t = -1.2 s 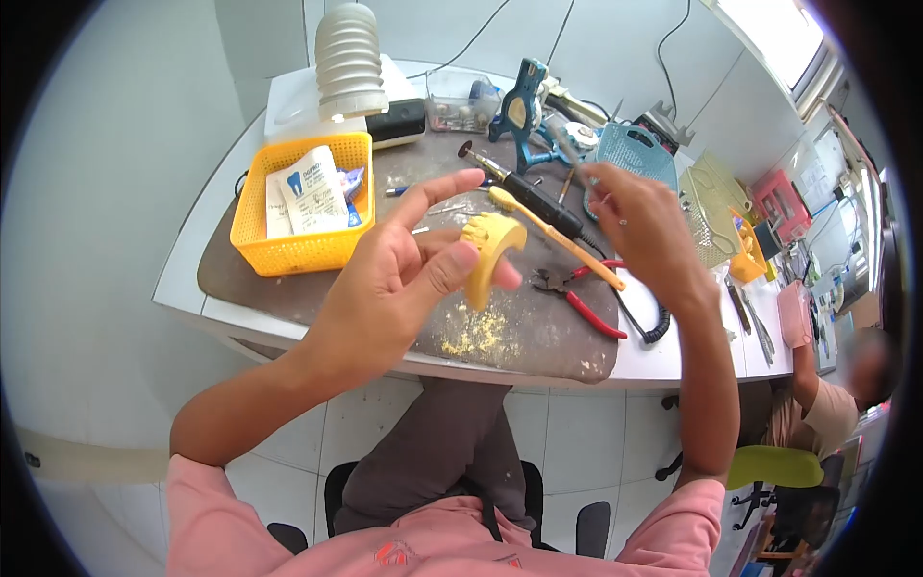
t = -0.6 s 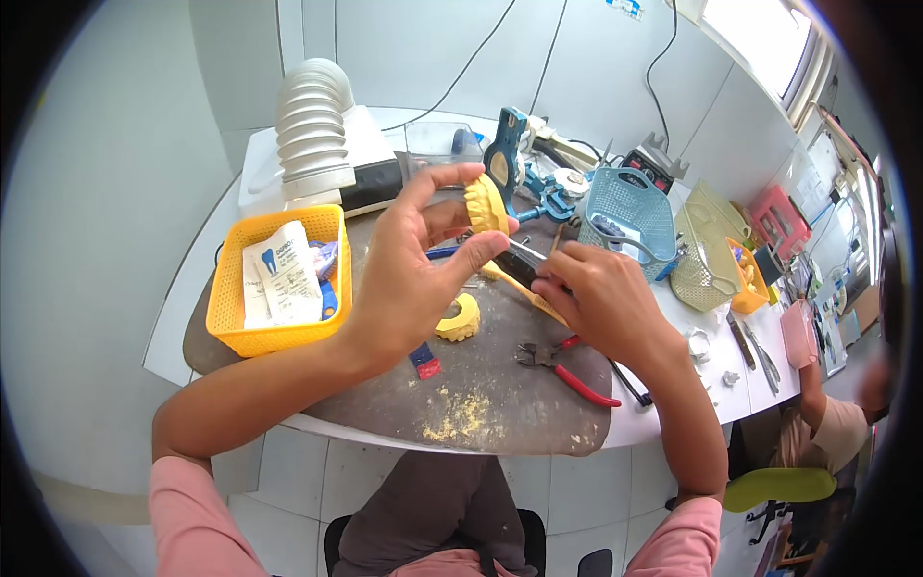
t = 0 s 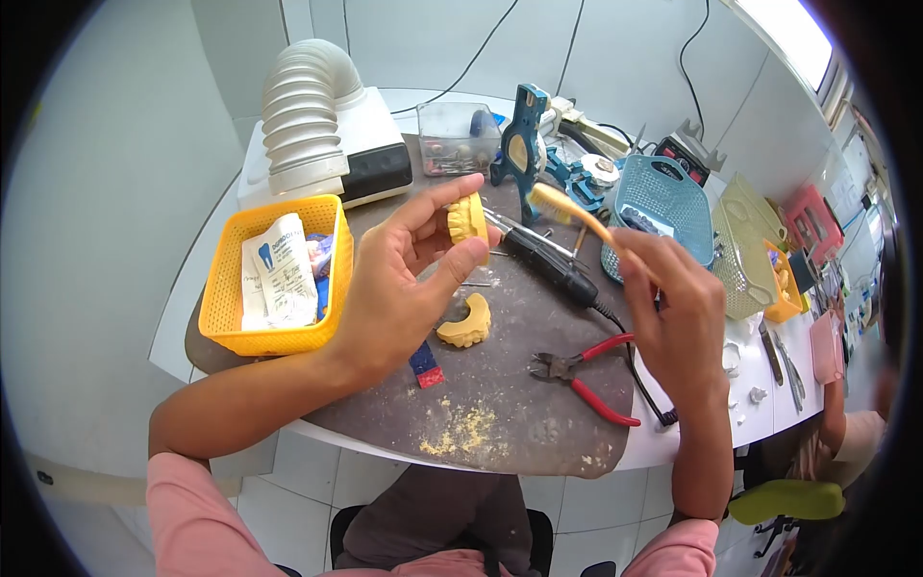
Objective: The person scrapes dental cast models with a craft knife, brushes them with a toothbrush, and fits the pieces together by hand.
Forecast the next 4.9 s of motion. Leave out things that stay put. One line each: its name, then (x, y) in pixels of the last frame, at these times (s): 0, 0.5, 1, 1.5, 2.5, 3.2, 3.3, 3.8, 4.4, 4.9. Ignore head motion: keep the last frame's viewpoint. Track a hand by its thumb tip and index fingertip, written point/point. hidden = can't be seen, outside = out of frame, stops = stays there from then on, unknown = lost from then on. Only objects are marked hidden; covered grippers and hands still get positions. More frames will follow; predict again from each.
yellow dental cast model: (467, 221) (494, 233) (503, 230) (542, 284) (551, 301) (451, 204) (461, 212) (461, 210) (445, 201) (472, 232)
orange toothbrush: (609, 238) (614, 228) (554, 285) (584, 266) (613, 269) (572, 249) (555, 255) (563, 255) (535, 319) (510, 319)
left hand: (491, 250)/(479, 183) (492, 276)/(498, 207) (494, 287)/(505, 209) (506, 320)/(531, 246) (539, 356)/(546, 238) (480, 235)/(440, 176) (489, 248)/(458, 184) (484, 243)/(458, 186) (437, 189)/(435, 170) (459, 218)/(472, 182)
right hand: (626, 265)/(613, 245) (641, 257)/(623, 223) (611, 280)/(590, 244) (559, 275)/(547, 260) (563, 278)/(546, 267) (603, 280)/(584, 225) (588, 276)/(573, 219) (586, 280)/(570, 219) (577, 320)/(541, 285) (577, 253)/(559, 244)

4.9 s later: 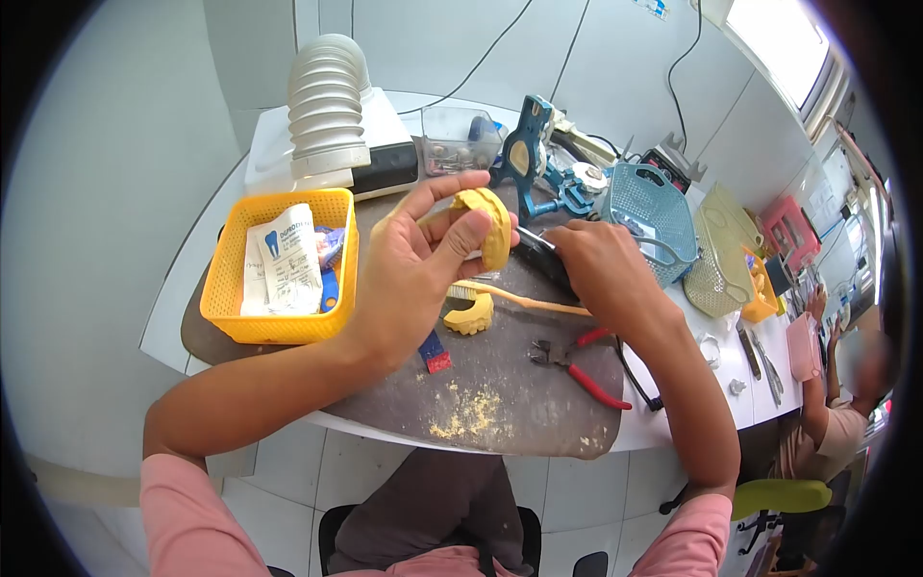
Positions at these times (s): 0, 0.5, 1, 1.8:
yellow dental cast model: (490, 224) (484, 233) (496, 242) (492, 243)
silver craft knife: (538, 239) (535, 202) (591, 298) (556, 329)
left hand: (485, 209)/(489, 180) (472, 208)/(483, 188) (507, 264)/(492, 206) (508, 272)/(489, 208)
right hand: (571, 251)/(555, 243) (574, 233)/(575, 232) (556, 278)/(577, 258) (523, 305)/(536, 290)

